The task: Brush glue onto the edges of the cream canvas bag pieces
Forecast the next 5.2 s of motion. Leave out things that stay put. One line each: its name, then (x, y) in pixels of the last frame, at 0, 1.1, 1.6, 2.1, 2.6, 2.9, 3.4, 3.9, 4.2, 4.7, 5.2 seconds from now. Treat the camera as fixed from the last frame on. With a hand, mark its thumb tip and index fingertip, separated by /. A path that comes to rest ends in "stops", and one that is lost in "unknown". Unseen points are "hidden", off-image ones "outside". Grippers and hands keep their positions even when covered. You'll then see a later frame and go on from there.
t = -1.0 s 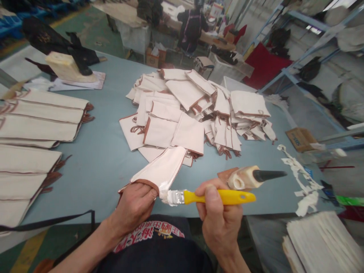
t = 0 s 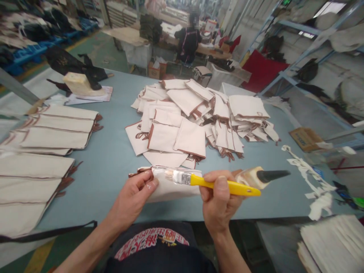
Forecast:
yellow-handled glue brush: (209, 182) (183, 206) (190, 177) (189, 155) (183, 162) (211, 174) (194, 174) (195, 179) (209, 196) (188, 187) (206, 180)
cream canvas bag piece with brown trim: (168, 184) (157, 202) (154, 197) (166, 199) (168, 189) (168, 187) (168, 197) (168, 195) (171, 194) (156, 187) (158, 175)
left hand: (160, 180)/(161, 186) (160, 197)/(156, 208) (162, 205)/(162, 220) (164, 222)/(170, 239) (169, 188)/(169, 190) (165, 183)/(159, 194) (161, 193)/(167, 195) (164, 193)/(167, 194) (163, 189)/(161, 195) (162, 186)/(159, 198) (150, 192)/(159, 202)
right hand: (217, 175)/(201, 183) (176, 204)/(166, 209) (189, 177)/(184, 171) (186, 158)/(180, 153) (185, 159)/(178, 157) (214, 168)/(200, 173) (197, 165)/(185, 173) (190, 177)/(181, 179) (203, 192)/(191, 195) (185, 184)/(175, 187) (213, 168)/(200, 179)

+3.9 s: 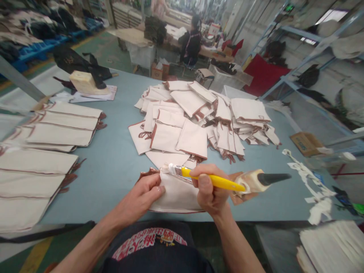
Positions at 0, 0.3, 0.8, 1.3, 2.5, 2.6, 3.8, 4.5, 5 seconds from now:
yellow-handled glue brush: (202, 177) (217, 193) (195, 185) (212, 179) (198, 182) (192, 182) (194, 161) (205, 190) (221, 187)
cream canvas bag piece with brown trim: (173, 193) (176, 191) (161, 184) (162, 173) (161, 172) (161, 172) (171, 191) (177, 191) (171, 189)
left hand: (170, 190)/(172, 192) (169, 187)/(166, 193) (167, 184)/(164, 196) (155, 190)/(162, 199) (159, 190)/(163, 196) (160, 190)/(164, 197) (165, 215)/(176, 205) (178, 180)/(175, 186) (172, 189)/(166, 194)
right hand: (197, 175)/(187, 177) (211, 189)/(198, 192) (193, 181)/(182, 184) (219, 168)/(206, 178) (193, 176)/(185, 184) (190, 177)/(183, 185) (194, 161)/(187, 160) (204, 190)/(196, 183) (217, 183)/(205, 189)

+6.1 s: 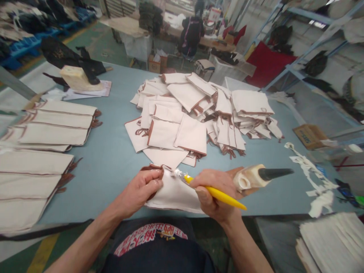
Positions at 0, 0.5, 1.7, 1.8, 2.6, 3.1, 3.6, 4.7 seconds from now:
yellow-handled glue brush: (205, 188) (189, 175) (200, 187) (207, 178) (214, 178) (185, 158) (201, 177) (208, 187)
cream canvas bag piece with brown trim: (172, 192) (167, 181) (163, 171) (164, 171) (163, 174) (170, 196) (176, 178) (168, 202)
left hand: (166, 183)/(158, 190) (165, 177)/(164, 187) (158, 188)/(164, 192) (158, 187)/(164, 191) (157, 193)/(165, 198) (159, 212)/(166, 223) (164, 189)/(168, 194) (164, 191)/(163, 203)
right hand: (196, 187)/(188, 192) (188, 172)/(179, 176) (199, 177)/(188, 186) (207, 171)/(195, 181) (217, 170)/(206, 177) (182, 157)/(175, 155) (196, 175)/(187, 167) (206, 187)/(194, 187)

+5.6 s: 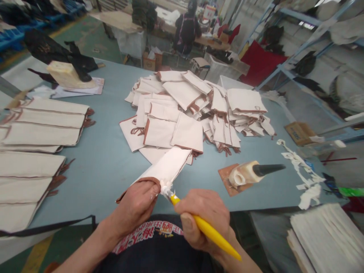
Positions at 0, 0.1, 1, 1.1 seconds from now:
yellow-handled glue brush: (193, 218) (193, 216) (197, 197) (207, 188)
right hand: (185, 208)/(178, 215) (182, 210)/(176, 217) (194, 187)/(183, 193) (199, 183)/(189, 189)

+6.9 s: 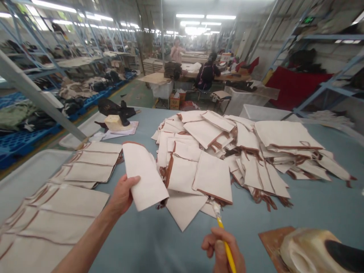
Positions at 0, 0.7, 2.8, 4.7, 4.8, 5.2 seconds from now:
yellow-handled glue brush: (225, 241) (220, 256) outside outside outside (322, 272)
cream canvas bag piece with brown trim: (143, 176) (170, 223) (183, 246) hidden hidden (195, 248)
left hand: (142, 178)/(144, 172) (167, 215)/(169, 214) (190, 256)/(180, 249) unknown
right hand: (218, 241)/(210, 232) (192, 264)/(201, 249) outside outside outside (314, 260)/(315, 261)

